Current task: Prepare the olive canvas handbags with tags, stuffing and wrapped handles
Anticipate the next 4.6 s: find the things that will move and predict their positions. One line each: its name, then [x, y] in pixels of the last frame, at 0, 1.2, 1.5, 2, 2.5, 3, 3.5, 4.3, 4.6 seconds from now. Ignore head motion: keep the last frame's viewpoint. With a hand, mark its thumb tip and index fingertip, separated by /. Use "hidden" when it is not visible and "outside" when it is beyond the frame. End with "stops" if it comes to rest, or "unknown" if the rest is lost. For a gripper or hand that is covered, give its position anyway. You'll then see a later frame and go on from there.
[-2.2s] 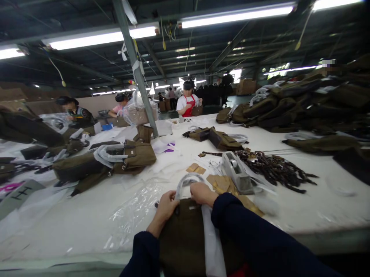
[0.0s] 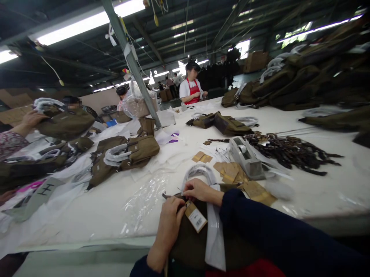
olive canvas handbag with wrapped handles: [202, 235] [205, 226] [206, 227] [201, 223] [198, 225] [201, 226] [205, 225] [206, 227] [207, 228]
brown hang tag with barcode: [196, 217] [192, 208] stops
left hand: [184, 206]/[186, 206] [180, 192]/[180, 197] [181, 192]/[181, 195] [182, 189]/[182, 193] stops

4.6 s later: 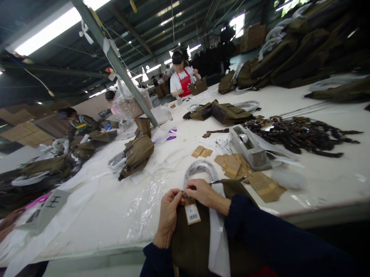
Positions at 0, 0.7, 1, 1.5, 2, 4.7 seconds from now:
olive canvas handbag with wrapped handles: [208, 233] [209, 233] [209, 232] [210, 233] [219, 229] outside
left hand: [183, 192]/[182, 193] [185, 193]/[184, 194] [186, 194]/[185, 195] [178, 185]/[176, 183] [189, 180]/[185, 186] unknown
right hand: [188, 192]/[187, 195] [188, 194]/[190, 197] [188, 194]/[190, 198] [201, 182]/[197, 178] [275, 233]/[270, 218] [232, 255]/[233, 252]

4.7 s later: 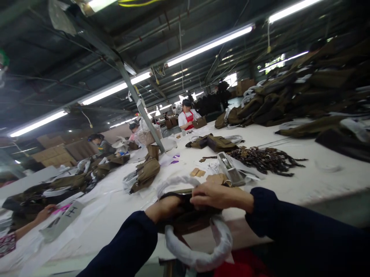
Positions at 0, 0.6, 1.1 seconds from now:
olive canvas handbag with wrapped handles: [191, 219] [181, 206] [180, 201]
right hand: [193, 205]/[197, 211] [191, 199]/[187, 192] [179, 178]/[183, 177]

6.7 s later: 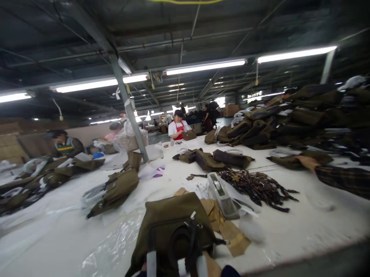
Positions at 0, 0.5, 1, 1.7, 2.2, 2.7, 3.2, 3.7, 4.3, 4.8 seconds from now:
olive canvas handbag with wrapped handles: hidden [172, 238] [177, 255] [183, 256] [181, 261] [178, 260] stops
coiled black shoulder strap: [184, 246] [184, 246] [184, 246] [184, 246] outside outside outside outside outside outside

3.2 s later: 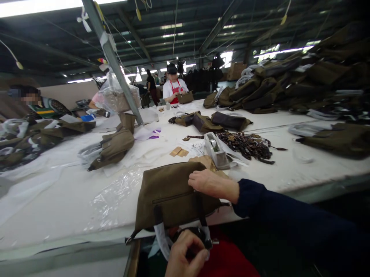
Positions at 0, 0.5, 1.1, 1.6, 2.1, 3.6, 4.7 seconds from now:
olive canvas handbag with wrapped handles: [176, 195] [175, 195] [175, 196] [174, 196] [174, 197] [176, 197] [170, 200]
left hand: [203, 251]/[203, 255] [200, 258]/[199, 260] [204, 243]/[200, 241] [206, 249]/[201, 242] [188, 228]/[186, 222] [190, 204]/[187, 196] [190, 207]/[187, 195]
right hand: [193, 186]/[194, 187] [208, 175]/[208, 176] [198, 178]/[198, 180] [207, 180]/[206, 181] [196, 185]/[194, 185] [194, 188]/[195, 191] [307, 231]/[300, 223]

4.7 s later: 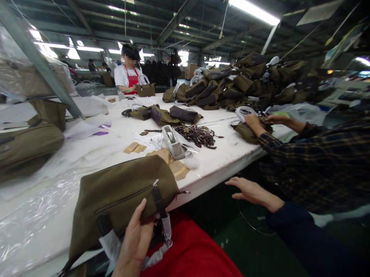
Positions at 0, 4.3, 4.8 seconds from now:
olive canvas handbag with wrapped handles: [123, 202] [90, 173] [90, 173]
right hand: [233, 192]/[230, 188] outside outside

